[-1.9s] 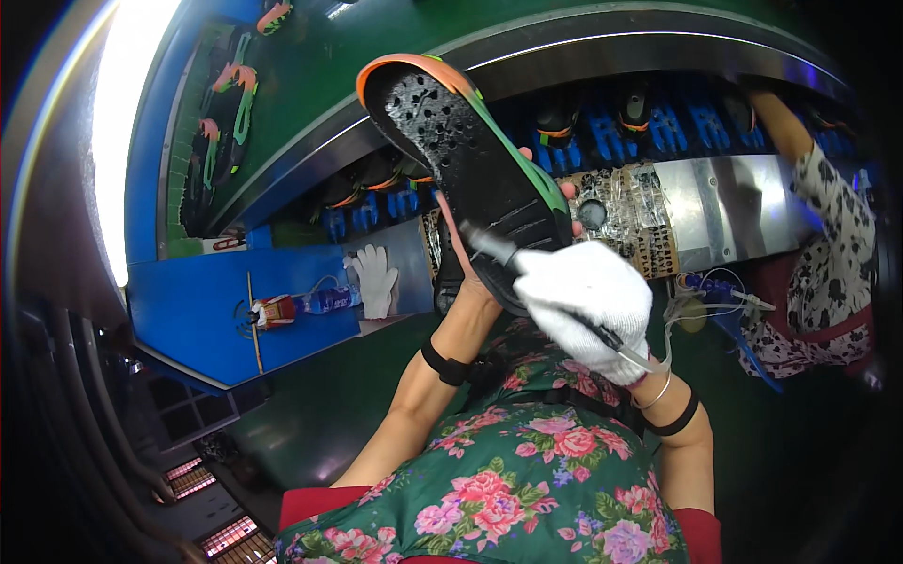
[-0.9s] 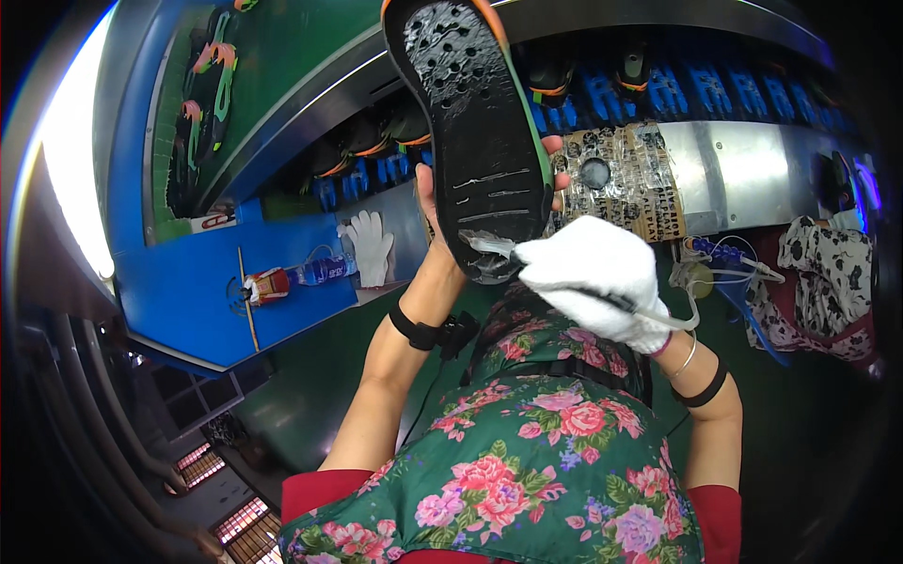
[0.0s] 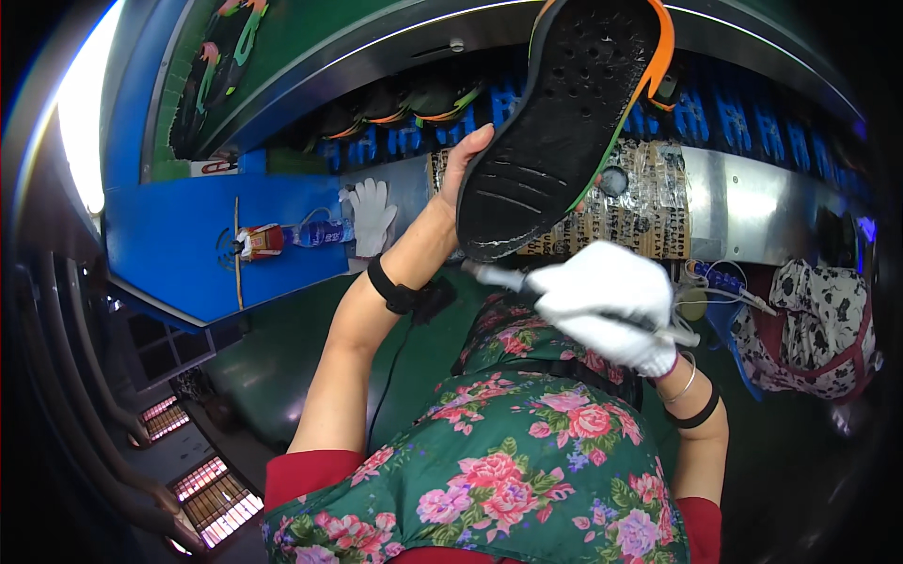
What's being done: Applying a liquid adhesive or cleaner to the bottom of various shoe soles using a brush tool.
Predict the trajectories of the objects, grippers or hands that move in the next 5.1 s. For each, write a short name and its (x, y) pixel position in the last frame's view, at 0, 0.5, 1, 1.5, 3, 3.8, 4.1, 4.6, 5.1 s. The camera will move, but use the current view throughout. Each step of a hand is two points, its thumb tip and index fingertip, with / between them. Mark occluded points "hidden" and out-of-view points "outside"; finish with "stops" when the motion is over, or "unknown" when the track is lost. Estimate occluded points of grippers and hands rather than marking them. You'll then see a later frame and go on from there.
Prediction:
glue brush with feed tube: (547, 289) (606, 213) (607, 216) (636, 212) (610, 137) (572, 185) (571, 197) (543, 236) (563, 233)
black shoe sole with orange and green trim: (562, 130) (492, 142) hidden hidden hidden hidden hidden hidden hidden
black shoe sole with orange and green trim: hidden hidden hidden hidden (557, 202) (529, 201) (526, 196) (518, 179) (510, 160)
left hand: (479, 110)/(567, 125) (397, 181)/(528, 155) (259, 55)/(301, 3) outside (466, 192)/(574, 171) (466, 202)/(556, 189) (466, 196)/(556, 191) (496, 181)/(549, 175) (451, 160)/(564, 190)
right hand: (551, 307)/(545, 297) (605, 233)/(609, 211) (605, 224)/(606, 200) (641, 218)/(642, 199) (597, 204)/(591, 164) (566, 250)/(563, 204) (573, 247)/(575, 211) (548, 274)/(531, 244) (552, 278)/(540, 257)

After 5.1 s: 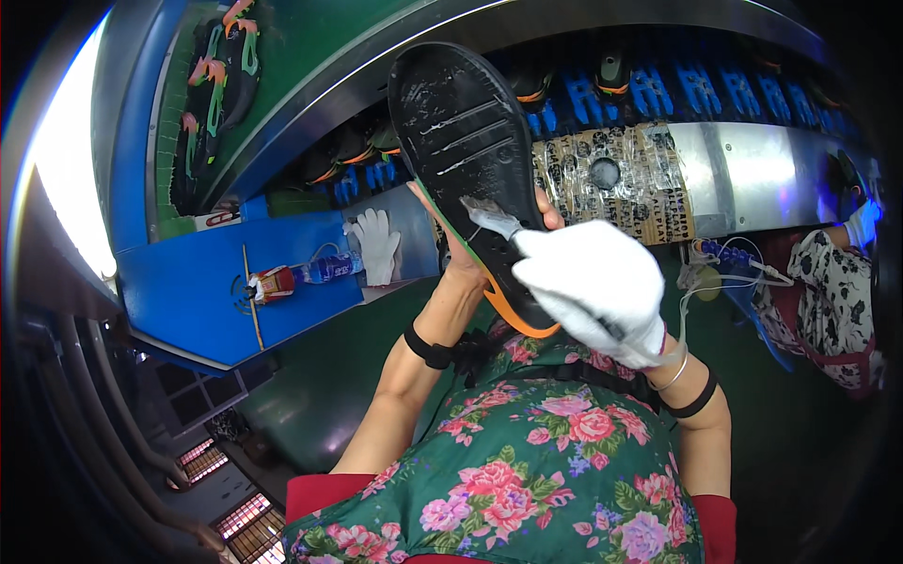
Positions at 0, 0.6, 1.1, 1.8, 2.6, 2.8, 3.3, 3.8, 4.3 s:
glue brush with feed tube: (533, 247) (530, 276) (534, 279) (545, 286) (531, 296) (543, 285) (562, 296) (552, 290) (545, 321)
black shoe sole with orange and green trim: (477, 183) (449, 160) (434, 143) (423, 142) (437, 139) (441, 139) (442, 138) (481, 152) (519, 170)
left hand: (421, 193)/(535, 202) (376, 184)/(502, 162) (354, 177)/(495, 153) (394, 166)/(491, 147) (355, 171)/(493, 132) (360, 168)/(498, 134) (386, 164)/(497, 139) (379, 138)/(522, 133) (409, 128)/(555, 138)
right hand: (532, 292)/(511, 275) (535, 301)/(520, 276) (535, 303)/(521, 293) (545, 306)/(537, 288) (533, 325)/(513, 308) (543, 320)/(532, 299) (559, 308)/(557, 291) (545, 332)/(531, 309) (542, 332)/(532, 322)

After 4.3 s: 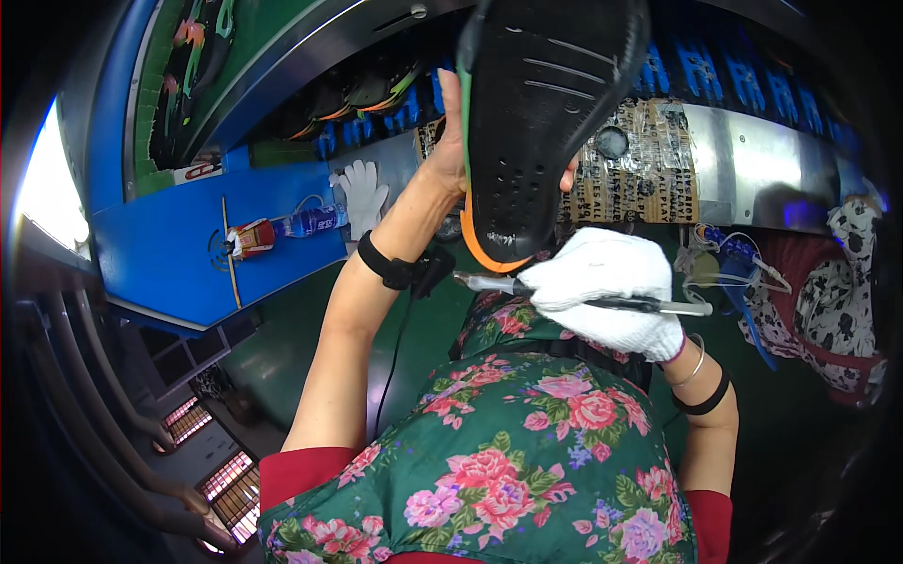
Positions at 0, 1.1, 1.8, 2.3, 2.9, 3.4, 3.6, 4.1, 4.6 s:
glue brush with feed tube: (550, 292) (589, 202) (613, 206) (630, 86) (582, 149) (581, 151) (562, 186) (537, 219) (569, 246)
black shoe sole with orange and green trim: (531, 124) (544, 150) (548, 156) (572, 156) (546, 133) (508, 94) (493, 79) (470, 75) (479, 73)
left hand: (410, 69)/(575, 95) (484, 91)/(559, 109) (455, 155)/(550, 143) (506, 164)/(583, 152) (486, 151)/(562, 135) (437, 111)/(570, 82) (418, 103)/(576, 64) (406, 95)/(539, 43) (395, 105)/(536, 49)
right hand: (546, 303)/(537, 292) (596, 216)/(590, 191) (608, 232)/(604, 211) (618, 157)/(595, 107) (575, 189)/(577, 162) (568, 200)/(550, 177) (557, 221)/(553, 198) (540, 265)/(512, 246) (560, 264)/(555, 249)

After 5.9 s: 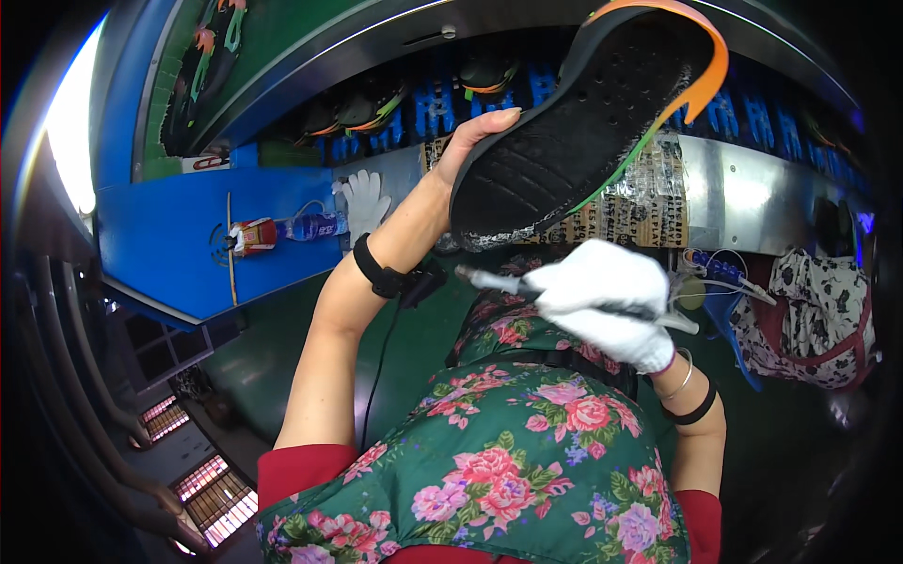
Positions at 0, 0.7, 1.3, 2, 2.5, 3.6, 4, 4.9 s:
glue brush with feed tube: (547, 290) (671, 179) (623, 203) (675, 199) (638, 184) (603, 144) (584, 173) (589, 218)
black shoe sole with orange and green trim: (581, 138) (373, 134) hidden hidden hidden hidden hidden hidden
black shoe sole with orange and green trim: hidden hidden hidden (464, 78) (565, 187) (547, 174) (545, 168) (517, 140)
left hand: (510, 110)/(565, 128) (272, 222)/(419, 119) outside (472, 132)/(444, 78) (474, 155)/(574, 157) (478, 160)/(571, 154) (485, 159)/(588, 169) (473, 139)/(567, 160)
right hand: (548, 323)/(541, 301) (679, 202)/(691, 175) (621, 208)/(620, 190) (684, 207)/(677, 178) (623, 201)/(632, 185) (595, 216)/(593, 166) (581, 232)/(572, 193) (580, 251)/(573, 219)

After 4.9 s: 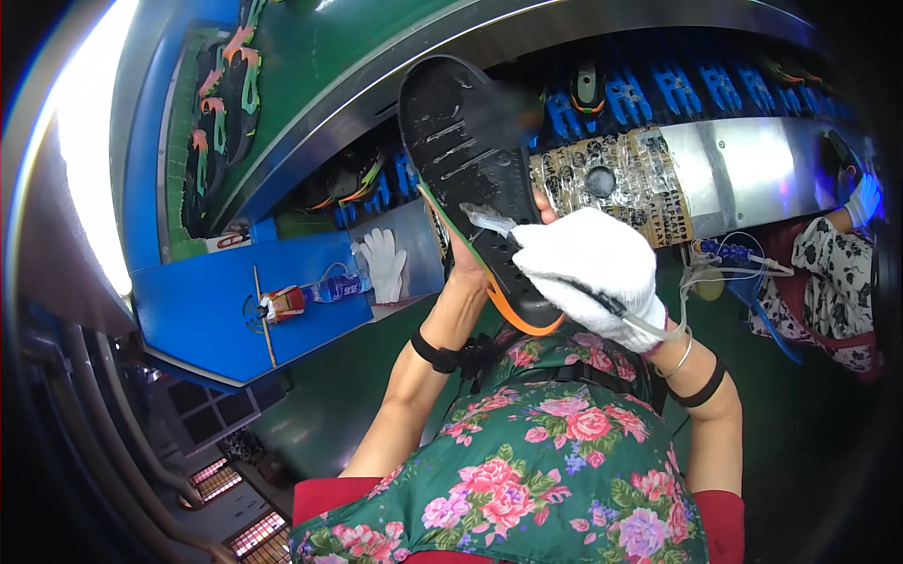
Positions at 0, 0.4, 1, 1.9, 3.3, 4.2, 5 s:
glue brush with feed tube: (539, 247) (531, 265) (551, 270) (564, 288) (574, 289) (574, 295) (553, 319)
black shoe sole with orange and green trim: (477, 189) (459, 173) (440, 166) (436, 153) (461, 142) (504, 152) (560, 193)
left hand: (437, 197)/(528, 195) (421, 190)/(513, 183) (401, 194)/(490, 159) (403, 168)/(499, 150) (421, 154)/(523, 146) (421, 130)/(545, 142) (500, 132)/(567, 170)
right hand: (539, 278)/(521, 252) (535, 300)/(515, 283) (547, 286)/(546, 266) (559, 301)/(560, 286) (573, 302)/(574, 292) (570, 317)/(555, 305) (561, 338)/(538, 333)

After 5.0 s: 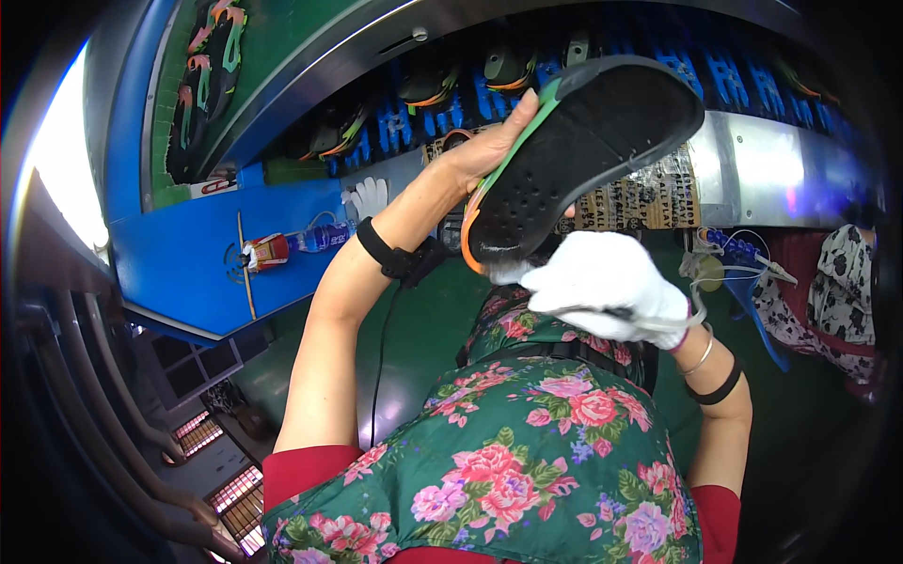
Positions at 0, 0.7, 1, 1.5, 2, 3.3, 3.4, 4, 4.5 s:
glue brush with feed tube: (556, 288) (600, 195) (597, 212) (591, 134) (569, 144) (533, 249) (538, 255) (555, 268) (559, 279)
black shoe sole with orange and green trim: (573, 155) (529, 153) (542, 172) (552, 169) (553, 156) (467, 89) (465, 92) (476, 89) (522, 106)
left hand: (516, 82)/(581, 133) (518, 161)/(555, 153) (444, 155)/(544, 147) (492, 176)/(569, 163) (492, 170)/(560, 159) (409, 114)/(526, 56) (408, 116)/(524, 56) (407, 113)/(561, 81) (433, 96)/(568, 92)
right hand: (561, 309)/(539, 301) (593, 209)/(584, 195) (595, 233)/(592, 223) (594, 187)/(579, 166) (565, 206)/(541, 167) (549, 268)/(535, 253) (546, 279)/(534, 264) (558, 291)/(544, 277) (561, 297)/(550, 284)

